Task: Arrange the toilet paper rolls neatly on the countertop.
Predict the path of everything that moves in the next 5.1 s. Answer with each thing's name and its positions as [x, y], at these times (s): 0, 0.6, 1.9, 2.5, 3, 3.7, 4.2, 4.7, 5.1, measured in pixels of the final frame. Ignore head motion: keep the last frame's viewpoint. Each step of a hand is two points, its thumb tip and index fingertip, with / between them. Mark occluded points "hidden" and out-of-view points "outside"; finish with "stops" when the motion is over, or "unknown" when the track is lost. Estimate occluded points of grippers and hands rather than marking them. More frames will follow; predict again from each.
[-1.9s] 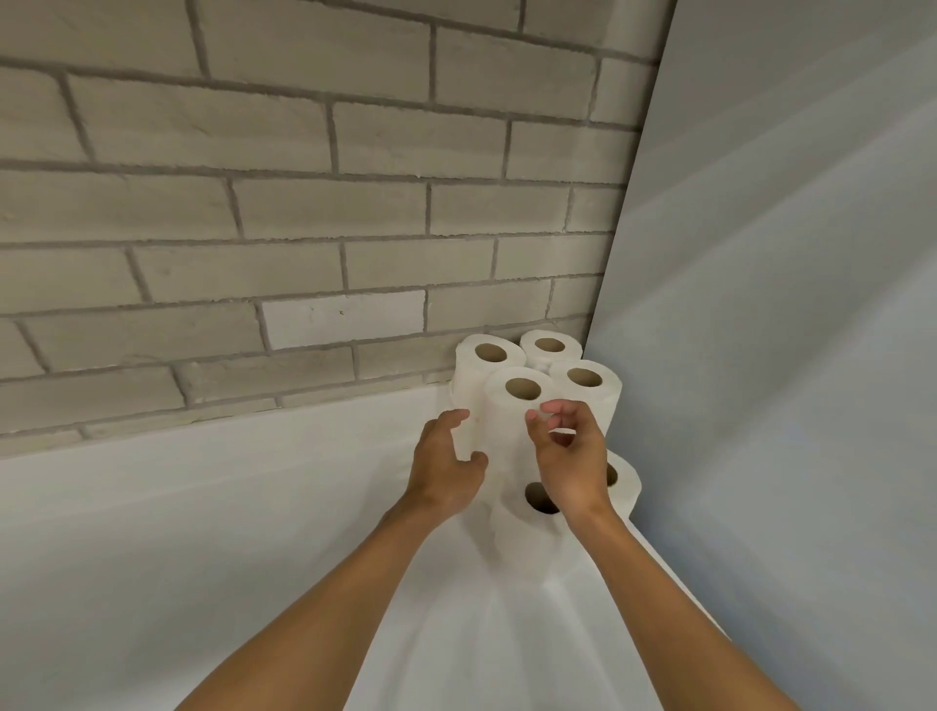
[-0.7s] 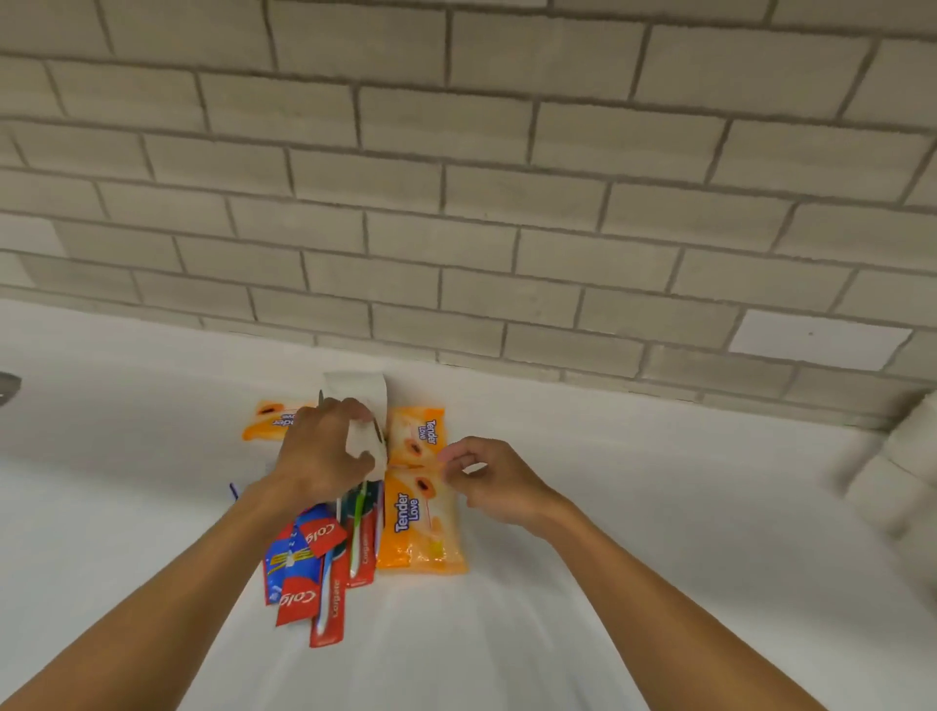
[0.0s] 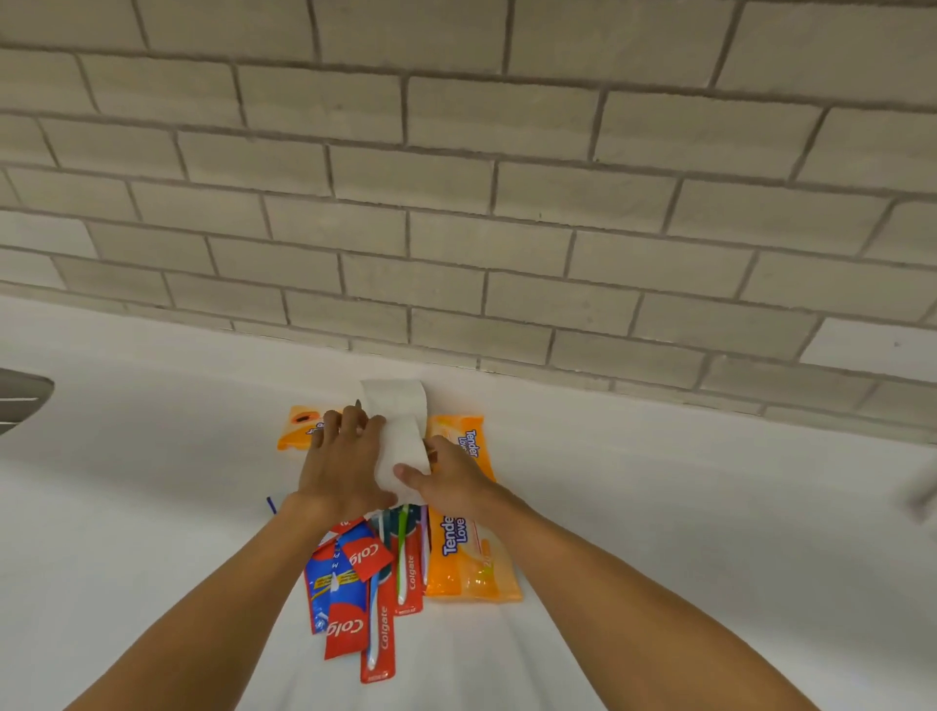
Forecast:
white toilet paper roll: [400, 456] [454, 455] outside outside outside outside outside stops
left hand: [403, 499]/[383, 420] [454, 502]/[442, 416] outside outside outside outside outside [767, 476]/[749, 419] [488, 456]/[471, 399]
right hand: [394, 462]/[415, 446] [474, 459]/[482, 454] outside outside outside outside outside [815, 497]/[793, 447] [534, 467]/[522, 418]

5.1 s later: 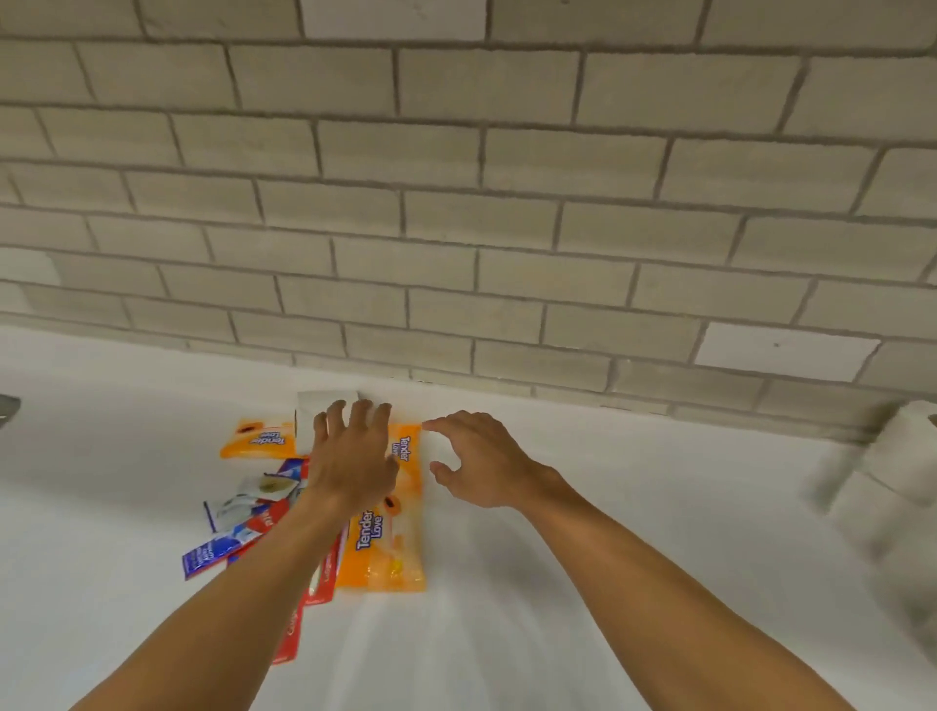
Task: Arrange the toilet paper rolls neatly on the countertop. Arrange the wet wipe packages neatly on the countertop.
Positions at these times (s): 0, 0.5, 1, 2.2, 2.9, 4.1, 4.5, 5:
white toilet paper roll: [322, 412] [344, 419] [344, 424] [594, 465] outside outside stops
left hand: [396, 455]/[384, 404] [331, 445]/[328, 385] [337, 446]/[333, 388] [600, 495]/[570, 439] outside outside outside [874, 598]/[867, 578]
right hand: [431, 463]/[426, 419] [348, 449]/[355, 416] [338, 430]/[355, 396] [598, 461]/[602, 426] outside outside outside [929, 670]/[916, 667]

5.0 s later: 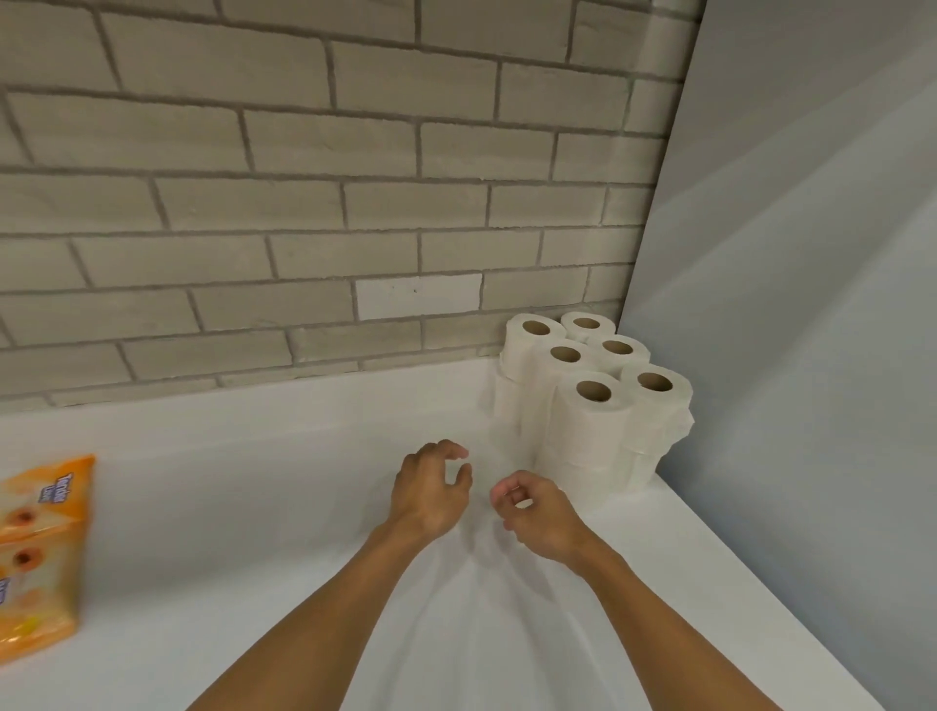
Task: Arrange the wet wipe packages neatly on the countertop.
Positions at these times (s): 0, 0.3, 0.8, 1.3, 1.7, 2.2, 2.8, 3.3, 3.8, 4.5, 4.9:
orange wet wipe pack: [35, 594] [35, 594] [36, 576] [26, 583] [91, 596] [168, 621] [174, 610] [261, 575] [348, 532] [380, 458] [387, 434]
left hand: [465, 462]/[465, 449] [299, 490]/[305, 473] [37, 584]/outside [66, 605]/[10, 565] [81, 661]/[76, 578] [117, 703]/[164, 605] [103, 672]/[146, 610] [203, 608]/[252, 574] [318, 554]/[341, 528] [361, 481]/[374, 456] [370, 456]/[382, 432]
right hand: [496, 496]/[490, 498] [329, 522]/[315, 524] [98, 636]/[102, 608] [88, 666]/[100, 615] [128, 616]/[125, 598] [180, 608]/[165, 584] [175, 639]/[203, 587] [264, 611]/[290, 563] [362, 553]/[375, 520] [413, 471]/[404, 446] [420, 444]/[410, 424]

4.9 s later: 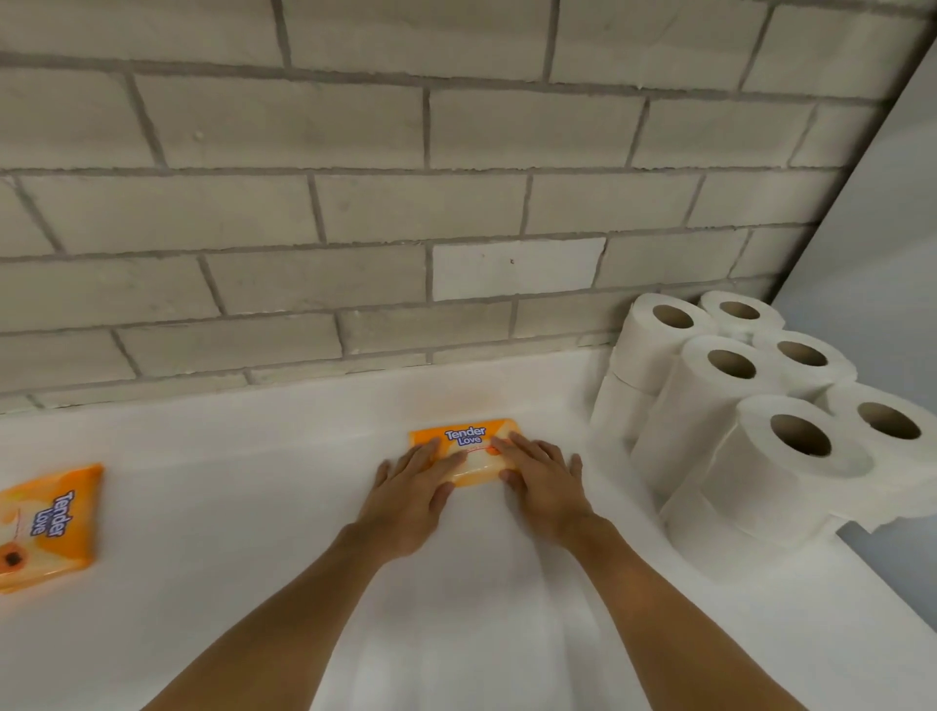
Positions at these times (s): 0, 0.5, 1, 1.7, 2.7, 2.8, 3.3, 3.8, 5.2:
orange wet wipe pack: [44, 528] [44, 528] [44, 528] [37, 523] [163, 567] [188, 579] [321, 590] [366, 606] [485, 520]
left hand: [447, 480]/[461, 447] [446, 470]/[459, 439] [426, 463]/[423, 431] [130, 536]/[107, 498] [134, 649]/[172, 587] [153, 670]/[200, 596] [283, 677]/[323, 631] [284, 641]/[313, 609] [449, 600]/[459, 522]
right hand: [510, 466]/[494, 436] [508, 456]/[491, 426] [492, 459]/[485, 429] [273, 604]/[278, 557] [271, 634]/[280, 574] [282, 638]/[286, 582] [322, 656]/[328, 617] [353, 695]/[374, 606] [535, 546]/[518, 511]

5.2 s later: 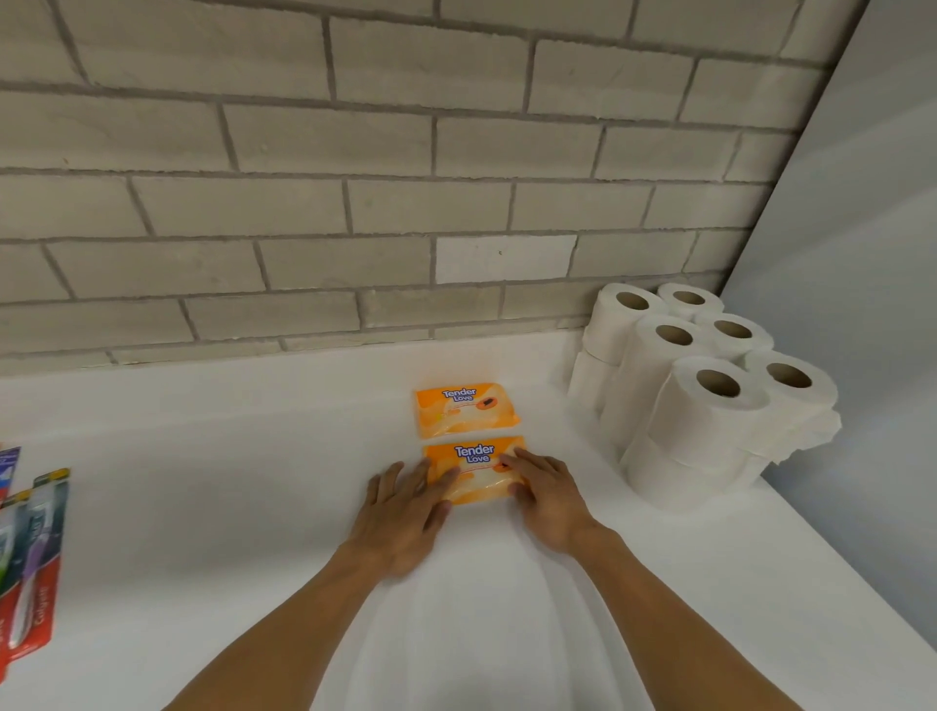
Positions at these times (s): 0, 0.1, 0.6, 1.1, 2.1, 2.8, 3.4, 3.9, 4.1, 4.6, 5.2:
orange wet wipe pack: outside outside outside outside outside outside outside outside outside [79, 529] [137, 586]
left hand: [446, 504]/[455, 459] [448, 498]/[456, 456] [457, 489]/[458, 452] [456, 492]/[457, 451] [54, 534]/[54, 501] outside outside outside outside [70, 564]/[80, 493] [80, 600]/[145, 545]
right hand: [516, 483]/[503, 457] [516, 478]/[503, 453] [518, 468]/[502, 445] [517, 467]/[501, 443] [174, 547]/[156, 539] [48, 548]/[66, 510] [11, 554]/[42, 517] [15, 553]/[47, 514] [20, 541]/[48, 502] [93, 528]/[125, 497] [187, 536]/[202, 527]

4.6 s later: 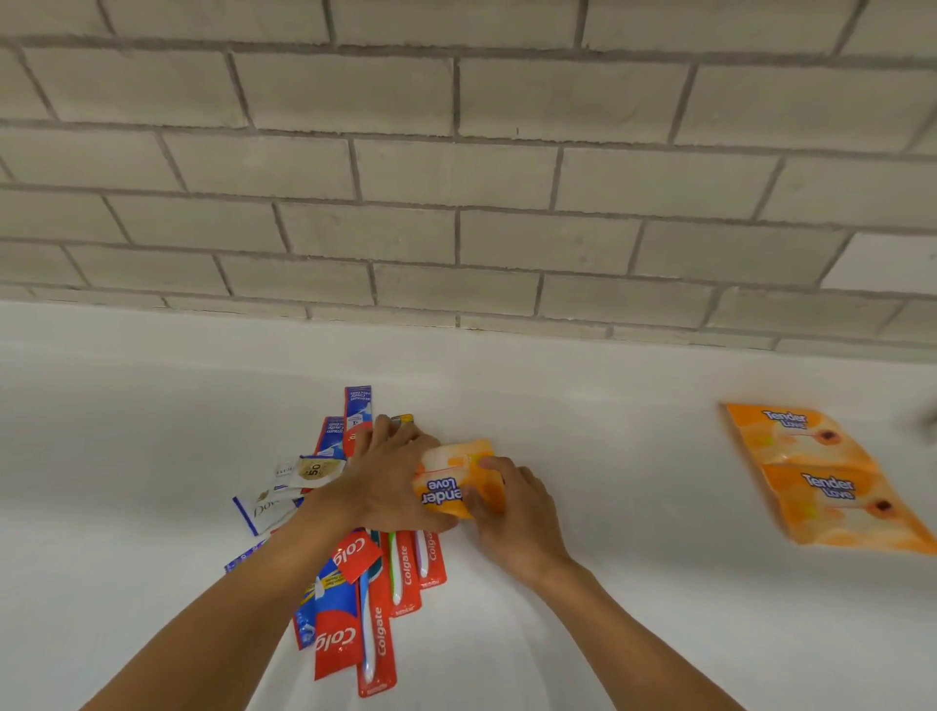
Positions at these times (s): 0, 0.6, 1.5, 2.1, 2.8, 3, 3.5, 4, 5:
orange wet wipe pack: [452, 481] [522, 562] outside outside outside outside outside outside outside
left hand: [458, 514]/[445, 446] [483, 555]/[522, 517] [642, 705]/[684, 647] outside/[775, 692] outside/[917, 691] outside/[915, 665] [907, 669]/[892, 612] [896, 646]/[882, 591] [627, 594]/[651, 577]
right hand: [467, 484]/[478, 459] [560, 519]/[549, 507] outside/[698, 650] outside/[810, 682] outside outside outside outside/[931, 595] [726, 670]/[692, 630]

